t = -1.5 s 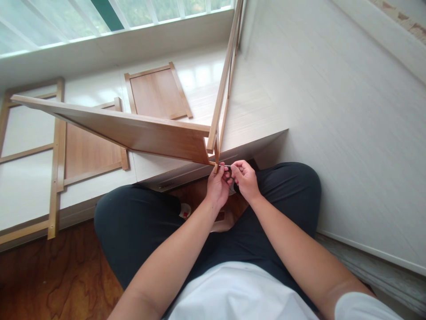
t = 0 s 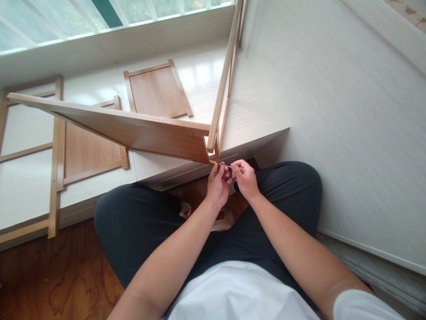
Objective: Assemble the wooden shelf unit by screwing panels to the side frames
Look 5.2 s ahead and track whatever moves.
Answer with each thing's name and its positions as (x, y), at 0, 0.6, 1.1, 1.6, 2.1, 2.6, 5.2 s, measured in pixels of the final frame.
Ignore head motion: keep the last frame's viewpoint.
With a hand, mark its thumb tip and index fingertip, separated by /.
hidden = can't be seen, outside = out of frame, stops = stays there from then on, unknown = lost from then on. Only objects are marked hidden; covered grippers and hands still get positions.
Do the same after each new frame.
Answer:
right hand: (231, 164)/(232, 169) (236, 158)/(233, 173) (234, 161)/(232, 172) (233, 162)/(232, 168) (235, 160)/(233, 168) (232, 162)/(232, 169) (203, 217)/(207, 215)

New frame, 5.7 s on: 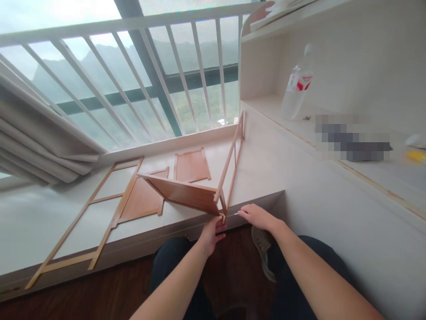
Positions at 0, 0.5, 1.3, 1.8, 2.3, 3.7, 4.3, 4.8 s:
left hand: (221, 215)/(223, 218) (224, 210)/(223, 215) (238, 223)/(241, 224) (263, 306)/(267, 302) unknown
right hand: (239, 211)/(245, 221) (233, 209)/(241, 219) (234, 217)/(237, 228) (241, 240)/(250, 248) (237, 229)/(250, 238) (233, 214)/(239, 226) (233, 218)/(238, 223) (237, 225)/(239, 220)

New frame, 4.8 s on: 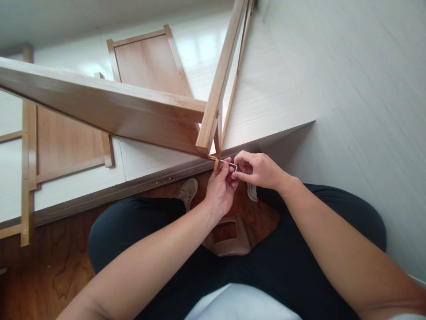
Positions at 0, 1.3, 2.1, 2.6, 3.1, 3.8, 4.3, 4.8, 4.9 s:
right hand: (235, 175)/(237, 168) (234, 169)/(235, 168) (233, 159)/(236, 170) (232, 160)/(236, 170) (232, 156)/(236, 170) stops

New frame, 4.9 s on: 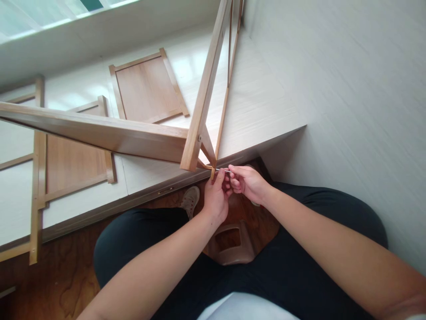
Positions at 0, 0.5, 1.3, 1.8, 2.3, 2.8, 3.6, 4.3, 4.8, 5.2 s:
metal hex key: (226, 171) (225, 171) (225, 171) (243, 167) (220, 144) stops
left hand: (226, 168)/(228, 176) (224, 168)/(227, 178) (231, 172)/(230, 177) (247, 181)/(247, 182) (249, 193)/(248, 197) (215, 179)/(217, 179) (214, 176)/(207, 151) stops
right hand: (228, 165)/(233, 178) (227, 166)/(232, 178) (229, 169)/(235, 179) (255, 162)/(257, 183) (233, 124)/(254, 166) (229, 126)/(252, 164) (222, 127)/(248, 161) (225, 133)/(247, 159) stops

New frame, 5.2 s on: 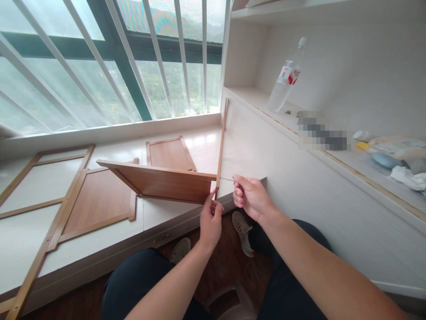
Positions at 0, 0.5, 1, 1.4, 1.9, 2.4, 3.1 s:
metal hex key: (228, 180) (228, 180) (229, 179) (228, 180) (229, 179) (229, 179) (252, 211)
left hand: (220, 203)/(214, 189) (220, 203)/(215, 189) (219, 203)/(215, 190) (220, 203)/(215, 190) (221, 203)/(216, 190) (221, 204)/(215, 189) (216, 211)/(214, 200)
right hand: (231, 174)/(237, 186) (232, 174)/(238, 186) (233, 172)/(238, 187) (234, 175)/(236, 191) (234, 178)/(235, 188) (234, 171)/(237, 188) (250, 200)/(246, 210)

